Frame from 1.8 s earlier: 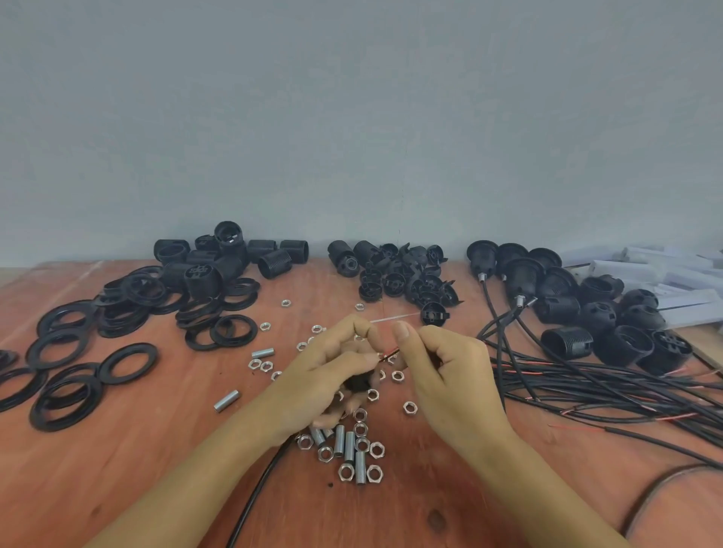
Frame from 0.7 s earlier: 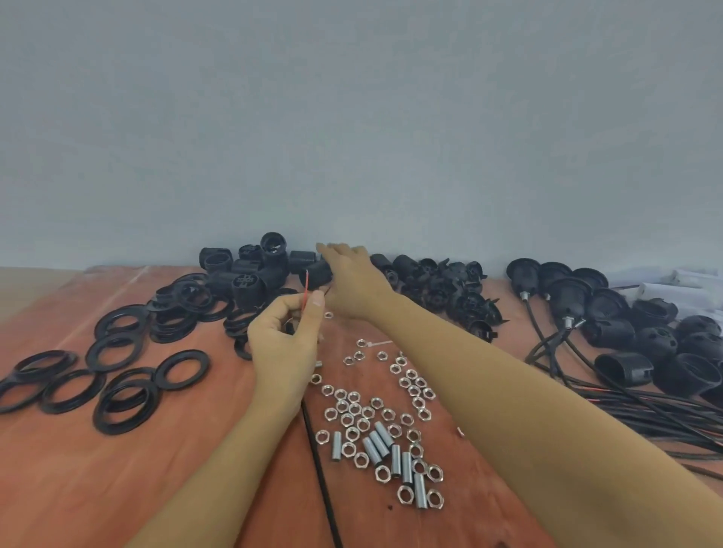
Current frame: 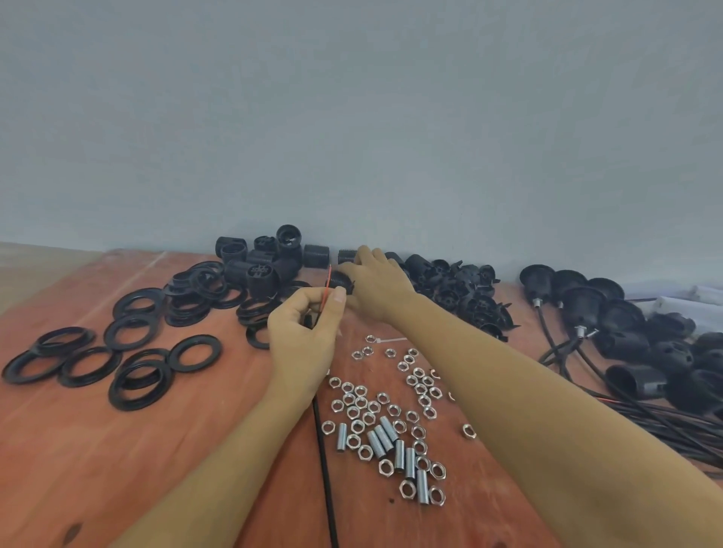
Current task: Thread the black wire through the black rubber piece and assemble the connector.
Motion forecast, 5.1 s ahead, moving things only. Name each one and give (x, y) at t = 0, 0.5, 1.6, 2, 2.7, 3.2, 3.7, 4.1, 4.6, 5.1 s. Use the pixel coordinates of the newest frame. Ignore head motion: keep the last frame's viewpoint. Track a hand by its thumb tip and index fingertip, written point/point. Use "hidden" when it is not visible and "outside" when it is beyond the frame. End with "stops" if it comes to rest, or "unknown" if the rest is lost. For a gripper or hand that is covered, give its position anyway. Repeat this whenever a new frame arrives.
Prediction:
black cylindrical socket body: (342, 279) (444, 312) (512, 356) (500, 357) (487, 373) (487, 375) (497, 374) (498, 375) (496, 379) (486, 373)
black socket cap with threaded stem: (310, 319) (338, 330) (394, 372) (400, 376) (409, 381) (409, 383) (407, 386) (408, 388) (408, 389) (404, 377)
black cable with red and black leads: (325, 475) (322, 484) (311, 513) (309, 522) (307, 533) (304, 535) (303, 545) outside (321, 539) (342, 516)
left hand: (338, 287)/(343, 298) (374, 302)/(373, 315) (434, 355)/(426, 359) (438, 353)/(439, 352) (448, 352)/(446, 359) (449, 358)/(444, 367) (450, 361)/(447, 362) (451, 365)/(451, 367) (449, 368)/(455, 370) (447, 359)/(451, 361)
right hand: (339, 290)/(340, 261) (427, 312)/(427, 289) (504, 319)/(478, 328) (496, 319)/(463, 344) (486, 323)/(447, 353) (490, 327)/(455, 350) (486, 336)/(465, 352) (483, 337)/(461, 359) (480, 338)/(460, 360) (469, 342)/(458, 349)

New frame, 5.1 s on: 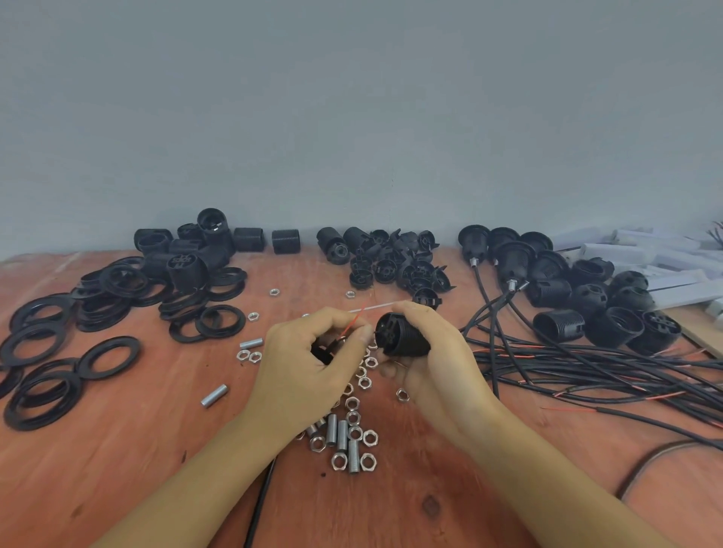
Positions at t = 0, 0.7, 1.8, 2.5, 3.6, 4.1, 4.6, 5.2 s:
black cylindrical socket body: (402, 336) (400, 340) (399, 339) (391, 340) stops
black cable with red and black leads: (261, 501) (258, 512) (251, 520) (252, 518) (251, 515) (247, 520) (247, 519) (235, 533)
left hand: (366, 328)/(371, 329) (365, 325)/(374, 309) (372, 334)/(375, 337) (362, 323)/(364, 331) (367, 330)/(369, 334) (368, 331)/(365, 337) stops
right hand: (392, 308)/(382, 316) (401, 300)/(377, 329) (401, 298)/(374, 323) (395, 302)/(374, 327) stops

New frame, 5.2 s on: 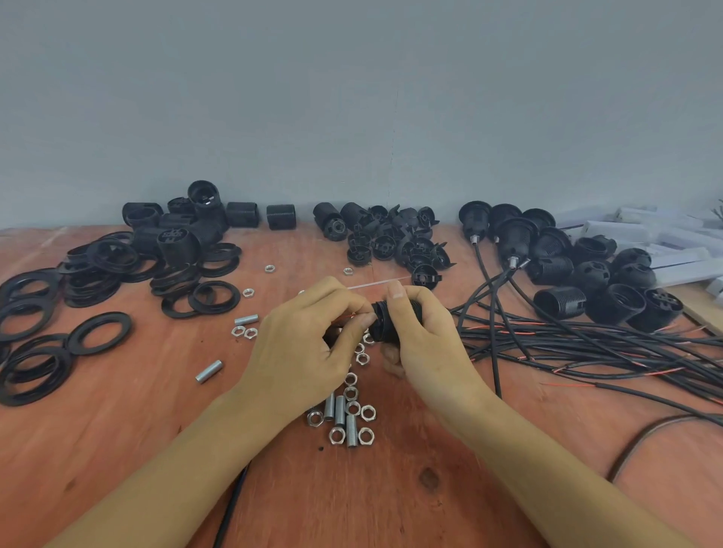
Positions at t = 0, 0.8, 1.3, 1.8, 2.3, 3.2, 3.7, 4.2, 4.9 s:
black cylindrical socket body: (392, 321) (392, 310) (392, 312) (426, 274) (414, 270) (404, 310) (393, 329) (401, 307) (408, 282)
black socket cap with threaded stem: (332, 336) (323, 331) (327, 336) (342, 295) (365, 305) (367, 308) (370, 326) (369, 307) (373, 296)
black cable with red and black leads: (232, 505) (239, 496) (235, 503) (268, 462) (259, 493) (266, 466) (256, 469) (252, 482) (236, 484)
left hand: (369, 310)/(368, 315) (360, 301)/(363, 304) (366, 300)/(368, 305) (382, 325)/(351, 266) (387, 319)/(376, 249) (384, 311)/(378, 316) (390, 325)/(379, 332) (397, 333)/(382, 272) (392, 317)/(378, 264)
right hand: (389, 282)/(375, 304) (393, 277)/(378, 296) (394, 280)/(381, 294) (427, 256)/(426, 231) (406, 262)/(411, 223) (392, 268)/(409, 310) (388, 278)/(393, 324) (409, 264)/(373, 302) (378, 289)/(386, 284)

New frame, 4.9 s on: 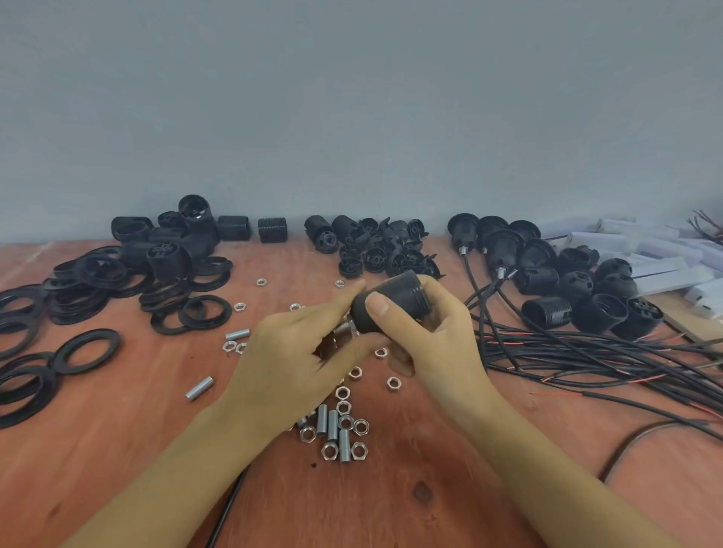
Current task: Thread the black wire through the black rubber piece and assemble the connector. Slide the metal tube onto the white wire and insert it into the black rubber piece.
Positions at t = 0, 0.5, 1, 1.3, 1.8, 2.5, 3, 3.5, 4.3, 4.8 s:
black cylindrical socket body: (399, 299) (456, 226) (517, 213) (532, 226) stops
black socket cap with threaded stem: (365, 313) (440, 250) (506, 223) (516, 226) stops
black cable with red and black leads: (228, 505) (392, 422) (485, 356) (485, 335) stops
black plastic ring: (206, 312) (206, 312) (206, 312) (220, 311) (245, 310) (278, 309) (287, 314) (305, 326) (328, 329) (314, 332)
black cable with red and black leads: hidden hidden hidden hidden hidden (432, 326) (425, 343) (423, 328) (385, 355) (373, 320)
left hand: (384, 332)/(370, 279) (373, 328)/(385, 327) (296, 304)/(294, 301) (239, 307)/(229, 288) (273, 301)/(264, 281) (292, 307)/(300, 296) (301, 314)/(308, 297) (311, 317)/(322, 301) (348, 311)/(343, 326) (325, 299)/(324, 325)
right hand: (370, 305)/(377, 299) (410, 258)/(382, 276) (498, 237)/(512, 234) (408, 259)/(411, 223) (357, 347)/(348, 327) (420, 320)/(422, 315) (404, 337)/(406, 335) (392, 317)/(387, 314) (349, 349)/(348, 309) (351, 311)/(340, 293)

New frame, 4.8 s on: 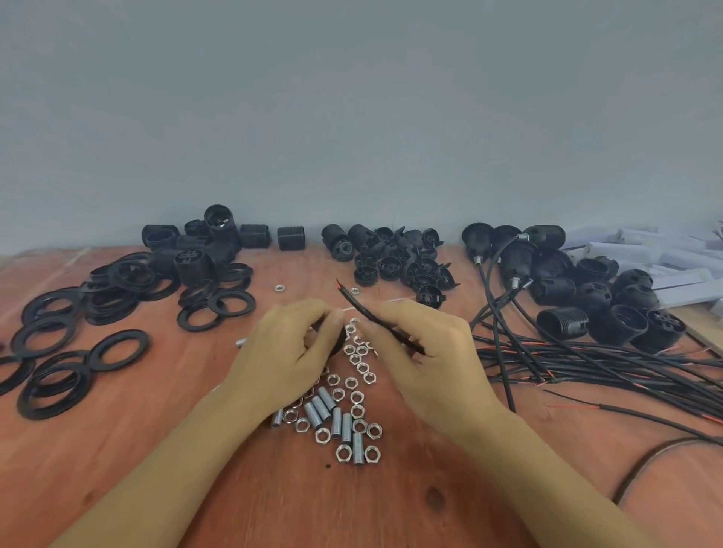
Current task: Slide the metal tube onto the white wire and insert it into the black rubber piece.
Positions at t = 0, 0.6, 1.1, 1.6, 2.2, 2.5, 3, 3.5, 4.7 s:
black plastic ring: (330, 337) (363, 356) stops
black cable with red and black leads: (386, 325) (341, 311) (386, 297) stops
threaded metal tube: (347, 427) (347, 427) (347, 427) (347, 427) (350, 404) (353, 361) (375, 317) (373, 317) (384, 329)
silver hex nut: (312, 313) (312, 313) (312, 313) (312, 313) (312, 313) (317, 315) (363, 309) (365, 314) (373, 328)
left hand: (341, 305)/(339, 330) (296, 268)/(321, 276) (370, 364)/(365, 344) (299, 318)/(303, 306) (319, 323)/(309, 325) (319, 320)/(315, 317) (359, 315)/(364, 302) (361, 319)/(367, 303) (371, 333)/(374, 311)
right hand: (366, 317)/(355, 300) (360, 336)/(351, 300) (402, 337)/(387, 321) (320, 444)/(334, 408) (330, 403)/(340, 390) (344, 364)/(348, 358) (371, 322)/(374, 308) (373, 320)/(374, 310) (395, 302)/(387, 361)

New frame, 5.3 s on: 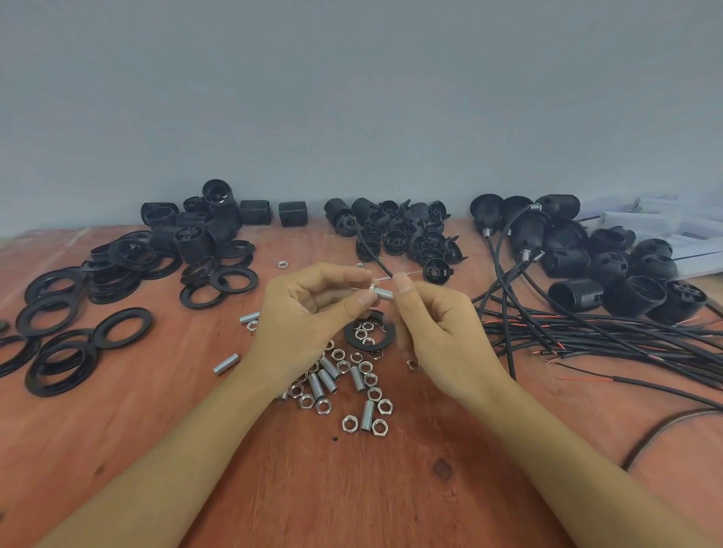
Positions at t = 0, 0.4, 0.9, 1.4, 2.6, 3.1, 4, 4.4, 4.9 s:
threaded metal tube: (383, 293) (380, 297) (387, 302) (380, 297) (351, 277) (360, 287) (378, 301) (358, 281) (354, 280)
silver hex nut: (373, 289) (375, 294) (376, 298) (371, 292) (353, 274) (366, 287) (382, 301) (361, 281) (357, 280)
black pronged socket cap: (437, 271) (437, 271) (437, 271) (437, 271) (434, 276) (383, 293) (398, 302) (377, 278) (373, 280)
left hand: (371, 298)/(371, 275) (372, 303)/(372, 279) (373, 304)/(378, 282) (368, 299)/(371, 278) (347, 289)/(353, 264) (349, 277)/(361, 282) (374, 305)/(382, 288) (356, 288)/(358, 271) (351, 286)/(355, 270)
right hand: (391, 275)/(384, 324) (387, 283)/(379, 326) (394, 279)/(380, 332) (378, 290)/(373, 310) (420, 284)/(435, 270) (386, 311)/(381, 278) (398, 268)/(381, 327) (424, 259)/(409, 242) (407, 265)/(396, 247)

